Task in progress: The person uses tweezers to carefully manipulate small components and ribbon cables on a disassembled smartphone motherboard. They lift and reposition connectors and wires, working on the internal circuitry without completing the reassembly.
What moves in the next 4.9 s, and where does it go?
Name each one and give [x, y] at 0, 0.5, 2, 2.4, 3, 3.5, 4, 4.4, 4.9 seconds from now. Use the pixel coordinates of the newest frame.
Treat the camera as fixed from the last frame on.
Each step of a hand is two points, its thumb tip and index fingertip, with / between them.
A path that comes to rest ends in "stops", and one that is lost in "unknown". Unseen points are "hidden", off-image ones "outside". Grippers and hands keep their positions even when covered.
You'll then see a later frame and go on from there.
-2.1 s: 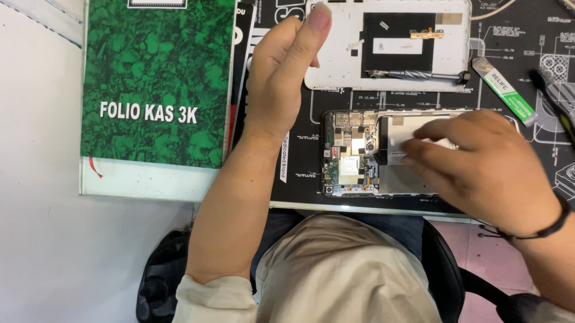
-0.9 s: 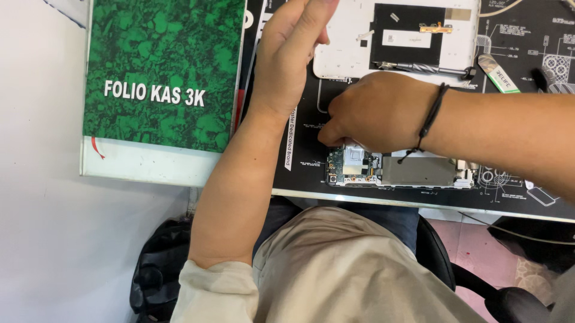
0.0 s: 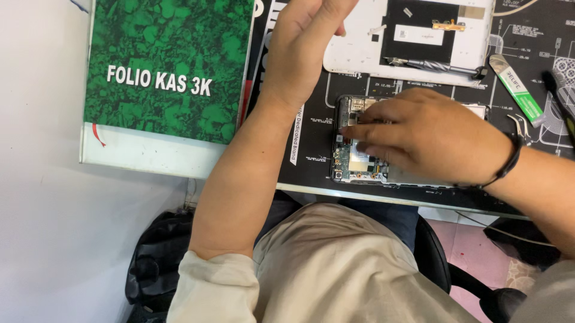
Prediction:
curved metal tweezers: [521, 128] hidden [369, 113] [369, 112] [365, 108] [365, 109] [362, 109] [361, 110] [359, 117]
left hand: outside/[350, 24] outside/[352, 22] [338, 7]/[338, 36] [341, 5]/[343, 36] [345, 6]/[344, 35] [349, 7]/[346, 35] [352, 6]/[350, 35] stops
right hand: [372, 154]/[346, 135] [460, 128]/[468, 112] [395, 108]/[381, 103] [394, 104]/[382, 100] [384, 105]/[374, 101] [382, 109]/[371, 102] [379, 109]/[370, 102] [379, 110]/[371, 103] [369, 120]/[365, 108]

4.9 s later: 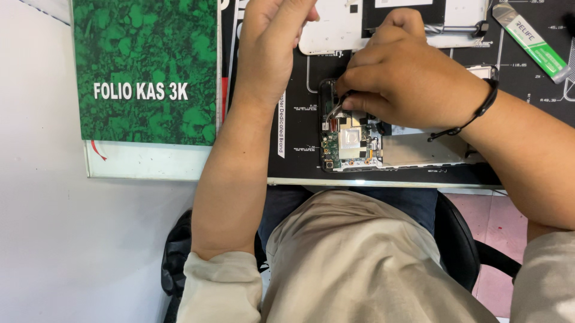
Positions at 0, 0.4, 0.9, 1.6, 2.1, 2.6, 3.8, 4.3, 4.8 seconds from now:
curved metal tweezers: [337, 108] [331, 110] [326, 108] [318, 113] hidden hidden [346, 169] [346, 180] [377, 163]
left hand: outside/[314, 21] [360, 35]/[329, 42] [358, 17]/[331, 39] outside/[317, 19] outside/[312, 11] outside/[310, 18] [295, 7]/[314, 20] [297, 4]/[316, 22] [303, 4]/[316, 23]
right hand: [349, 110]/[342, 98] [343, 104]/[339, 102] [326, 103]/[334, 96] [323, 100]/[323, 100] [321, 87]/[323, 87] [353, 92]/[365, 76] [341, 167]/[320, 134] [333, 181]/[317, 138] [353, 169]/[345, 133]

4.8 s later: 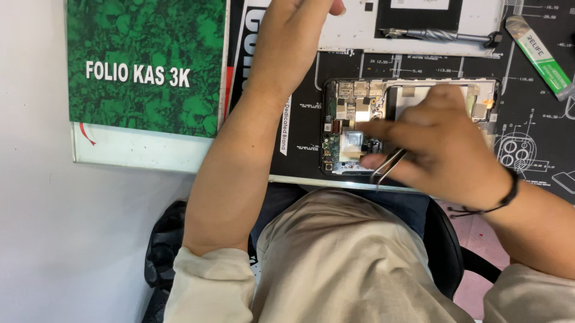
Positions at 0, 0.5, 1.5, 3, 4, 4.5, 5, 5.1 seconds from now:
curved metal tweezers: [389, 164] [524, 102] hidden [394, 189] [376, 191] [362, 187] stops
left hand: outside/[337, 10] outside outside/[353, 10] [326, 21]/[317, 39] unknown
right hand: [363, 168]/[357, 131] [519, 115]/[525, 103] [543, 150]/[535, 145] [400, 196]/[406, 190] [374, 199]/[384, 193] [370, 191]/[374, 188] stops

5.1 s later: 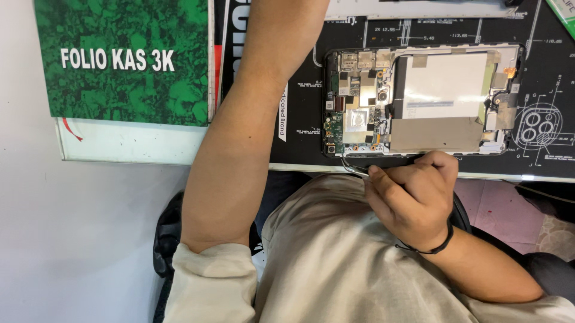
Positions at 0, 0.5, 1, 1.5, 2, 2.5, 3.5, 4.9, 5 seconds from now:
curved metal tweezers: [359, 171] [390, 175] [428, 127] [421, 90] [423, 87] [415, 90] [434, 77] [436, 33] [430, 37]
left hand: outside/[316, 4] outside/[316, 1] outside outside outside outside outside [362, 73]/[379, 31] [362, 66]/[380, 28]
right hand: [369, 173]/[372, 174] [395, 186]/[408, 171] [440, 136]/[448, 128] [436, 95]/[442, 91] [436, 92]/[448, 86] [427, 102]/[435, 93] [442, 88]/[449, 83] [460, 31]/[469, 24] [454, 40]/[466, 32]

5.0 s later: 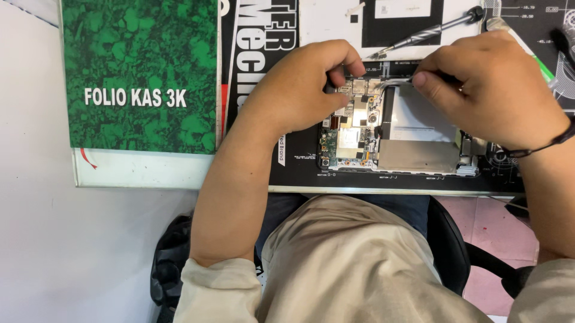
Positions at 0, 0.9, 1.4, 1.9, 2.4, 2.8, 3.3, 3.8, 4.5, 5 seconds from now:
curved metal tweezers: [401, 81] [406, 88] [406, 88] [398, 95] [371, 99] [376, 81] [367, 74] [368, 71] [371, 64] [381, 75]
left hand: [347, 103]/[359, 74] [348, 96]/[357, 75] [343, 99]/[357, 76] [341, 92]/[354, 71] [350, 93]/[354, 71] [348, 93]/[357, 67] [348, 96]/[357, 65] [344, 114]/[361, 33] [345, 115]/[361, 33] [345, 116]/[363, 43]
right hand: [420, 83]/[429, 77] [408, 101]/[419, 89] [407, 103]/[421, 90] [406, 109]/[412, 89] [386, 102]/[383, 89] [380, 93]/[380, 76] [376, 86]/[373, 70] [370, 87]/[372, 65] [365, 87]/[366, 65] [392, 82]/[404, 65]

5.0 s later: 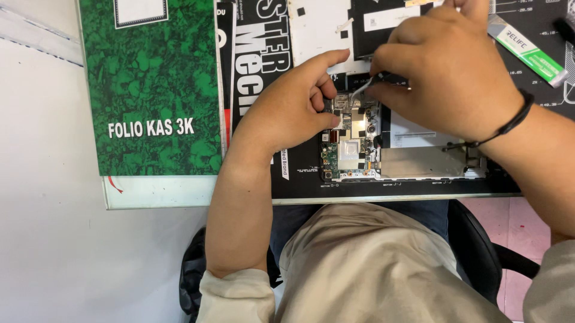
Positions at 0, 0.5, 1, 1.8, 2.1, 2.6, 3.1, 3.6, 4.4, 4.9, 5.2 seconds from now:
curved metal tweezers: [367, 85] [365, 92] [367, 93] [368, 93] [368, 94] [362, 100] [355, 89] [351, 89] [357, 92] [375, 95] [374, 88]
left hand: [338, 126]/[348, 54] [339, 124]/[348, 62] [342, 125]/[350, 64] [345, 125]/[352, 70] [349, 130]/[356, 79] [351, 131]/[354, 83] [351, 131]/[355, 84] [351, 131]/[353, 84] [335, 119]/[348, 81] [326, 109]/[338, 72] [321, 107]/[335, 70]
right hand: [379, 91]/[387, 74] [372, 97]/[386, 86] [366, 102]/[383, 89] [364, 101]/[386, 87] [365, 105]/[388, 90] [368, 106]/[386, 90] [363, 97]/[382, 88] [360, 96]/[383, 90] [362, 101]/[384, 90] [377, 105]/[403, 90] [376, 97]/[400, 82]

